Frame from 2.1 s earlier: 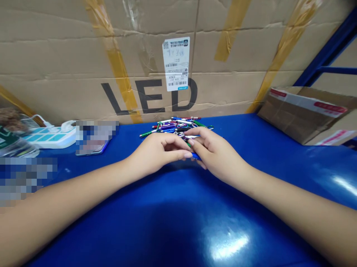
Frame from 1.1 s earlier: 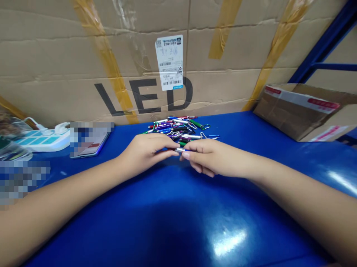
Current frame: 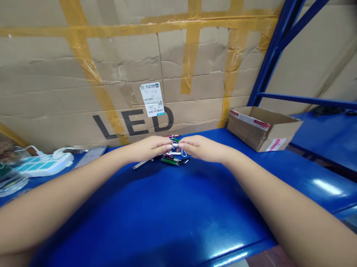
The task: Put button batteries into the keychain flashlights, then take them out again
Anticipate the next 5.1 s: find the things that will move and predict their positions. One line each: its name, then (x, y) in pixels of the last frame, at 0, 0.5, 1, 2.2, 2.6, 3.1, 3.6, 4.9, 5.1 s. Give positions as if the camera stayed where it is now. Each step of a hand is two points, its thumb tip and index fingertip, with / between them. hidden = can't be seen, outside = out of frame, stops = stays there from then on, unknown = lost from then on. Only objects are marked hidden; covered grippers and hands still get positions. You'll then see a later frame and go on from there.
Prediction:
pile of colorful keychain flashlights: (173, 151) (147, 150) stops
left hand: (173, 147)/(171, 153) (192, 153)/(189, 155) (190, 163)/(192, 159) (205, 174)/(204, 174) (168, 153)/(166, 154) (166, 156)/(163, 157) (163, 157)/(155, 171) (160, 156)/(158, 159) (160, 157)/(158, 159)
right hand: (178, 144)/(179, 153) (197, 125)/(194, 132) (191, 130)/(191, 139) (186, 137)/(189, 144) (179, 141)/(185, 150) (165, 151)/(164, 151) (166, 156)/(165, 153) (166, 158)/(171, 160) (165, 159)/(169, 161)

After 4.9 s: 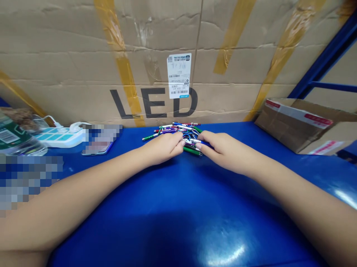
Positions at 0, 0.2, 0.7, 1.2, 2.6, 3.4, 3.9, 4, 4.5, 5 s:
pile of colorful keychain flashlights: (181, 133) (181, 133) (181, 133) (181, 133) (180, 131) (184, 160) stops
silver keychain flashlight: hidden hidden hidden hidden hidden (171, 119) (171, 119) (173, 120) (173, 124) (176, 132)
green keychain flashlight: (192, 151) (192, 151) (192, 151) (192, 151) (187, 147) (194, 175) (198, 187) stops
red keychain flashlight: hidden hidden hidden hidden hidden (187, 118) (187, 118) (184, 118) (187, 130) (182, 140)
left hand: (184, 142)/(180, 145) (184, 143)/(180, 145) (183, 141)/(179, 144) (178, 134)/(173, 141) (178, 146)/(181, 124) (183, 178)/(184, 141) (171, 129)/(176, 126) (172, 126)/(175, 123) (173, 126)/(170, 125) (174, 130)/(175, 132)
right hand: (195, 145)/(198, 148) (192, 146)/(195, 150) (193, 143)/(196, 144) (198, 141)/(196, 143) (186, 150)/(178, 125) (191, 184)/(181, 143) (196, 127)/(189, 121) (192, 125)/(186, 121) (188, 129)/(186, 131) (184, 149)/(179, 136)

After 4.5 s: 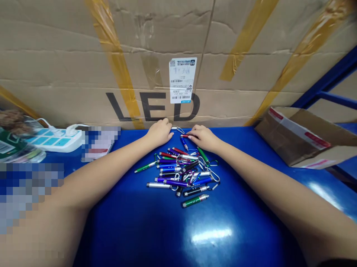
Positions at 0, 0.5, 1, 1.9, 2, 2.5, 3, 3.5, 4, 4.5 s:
pile of colorful keychain flashlights: (182, 172) (182, 170) (182, 173) (184, 165) (184, 165) (182, 171) (186, 177) (184, 175) (184, 171) (185, 160)
silver keychain flashlight: (173, 129) (176, 139) (173, 147) (194, 199) (201, 187) (231, 171) (220, 200) (211, 206) (187, 183) (190, 165)
green keychain flashlight: (195, 201) (195, 201) (195, 201) (195, 201) (206, 237) (200, 226) (196, 217) (196, 217) (205, 222) (203, 191)
red keychain flashlight: (187, 136) (182, 152) (189, 150) hidden hidden hidden hidden hidden hidden hidden
left hand: (173, 132)/(170, 129) (174, 137)/(175, 137) (168, 149)/(171, 146) (187, 226)/(194, 202) (199, 257)/(204, 205) (226, 253)/(232, 217) (179, 236)/(177, 172) (187, 250)/(183, 175) (187, 215)/(184, 162) (190, 186)/(184, 150)
right hand: (188, 136)/(185, 136) (184, 163)/(178, 146) (198, 165)/(190, 150) (198, 200)/(195, 194) (203, 188)/(198, 183) (212, 167)/(211, 169) (221, 202)/(224, 204) (202, 209)/(209, 202) (184, 221)/(188, 181) (186, 188)/(190, 164)

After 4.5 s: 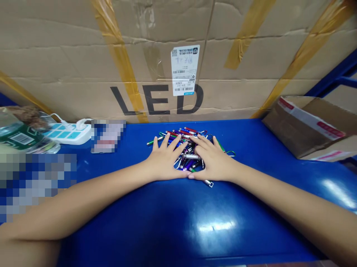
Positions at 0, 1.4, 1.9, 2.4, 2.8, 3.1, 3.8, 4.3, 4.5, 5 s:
pile of colorful keychain flashlights: (187, 152) (183, 136) (191, 134) (187, 133) stops
silver keychain flashlight: (192, 156) (189, 131) (219, 123) (195, 154) (195, 146) (191, 146) (196, 151) (193, 150) (189, 147) (195, 161)
green keychain flashlight: (205, 181) (200, 159) (193, 147) hidden hidden hidden hidden hidden hidden (184, 149)
left hand: (192, 175)/(187, 142) (192, 154)/(181, 127) (191, 149)/(188, 145) (186, 153)/(197, 152) (187, 147)/(187, 140) (189, 150)/(182, 147) (194, 152)/(186, 163) (196, 155)/(196, 151) (195, 145)/(195, 148) (199, 152)/(190, 170)
right hand: (188, 178)/(192, 156) (185, 133)/(186, 133) (212, 127)/(210, 138) (187, 159)/(195, 159) (190, 149)/(194, 151) (194, 139)/(200, 156) (198, 143)/(206, 151) (197, 138)/(204, 150) (200, 141)/(205, 149) (197, 156)/(206, 163)

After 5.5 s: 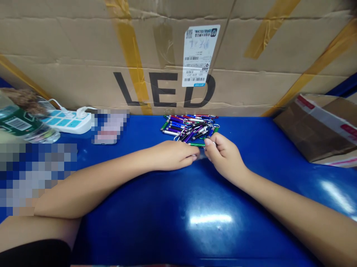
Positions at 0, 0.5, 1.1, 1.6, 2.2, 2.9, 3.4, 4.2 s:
silver keychain flashlight: (198, 156) hidden hidden hidden (179, 160) stops
purple keychain flashlight: hidden hidden hidden hidden hidden (185, 130) (186, 122) (200, 145)
silver end cap with carabiner: (205, 148) (199, 156) (196, 156) hidden hidden hidden hidden hidden
left hand: (195, 158)/(194, 162) (157, 143)/(149, 148) (172, 153)/(163, 152) (171, 145)/(159, 151) (191, 147)/(187, 147) (188, 131)/(183, 132) (192, 117)/(180, 131) (203, 151)/(191, 157)
right hand: (205, 140)/(214, 151) (196, 151)/(205, 158) (193, 154)/(203, 160) (191, 155)/(203, 161) (194, 156)/(204, 161) (192, 157)/(199, 160) (194, 152)/(199, 155) (205, 144)/(209, 152)

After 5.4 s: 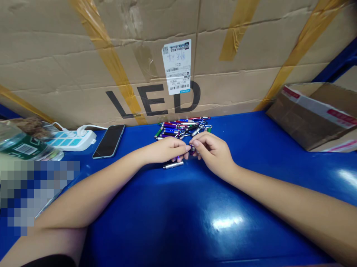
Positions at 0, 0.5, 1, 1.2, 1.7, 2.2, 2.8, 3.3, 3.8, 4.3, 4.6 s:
purple keychain flashlight: (186, 151) (186, 150) (186, 150) (187, 150) (177, 131) hidden hidden hidden hidden hidden hidden
left hand: (192, 148)/(186, 160) (191, 148)/(185, 161) (191, 147)/(184, 160) (192, 146)/(184, 160) (178, 132)/(172, 131) (192, 149)/(196, 141) (190, 144)/(189, 144) (192, 147)/(191, 148) (192, 145)/(189, 148) (192, 146)/(187, 149) (193, 148)/(189, 150)
right hand: (194, 142)/(195, 150) (192, 143)/(195, 151) (192, 143)/(195, 152) (192, 144)/(195, 153) (201, 134)/(201, 146) (196, 137)/(197, 148) (193, 146)/(196, 148) (194, 147)/(199, 150) (193, 145)/(198, 145) (194, 146)/(199, 144) (194, 148)/(198, 144)

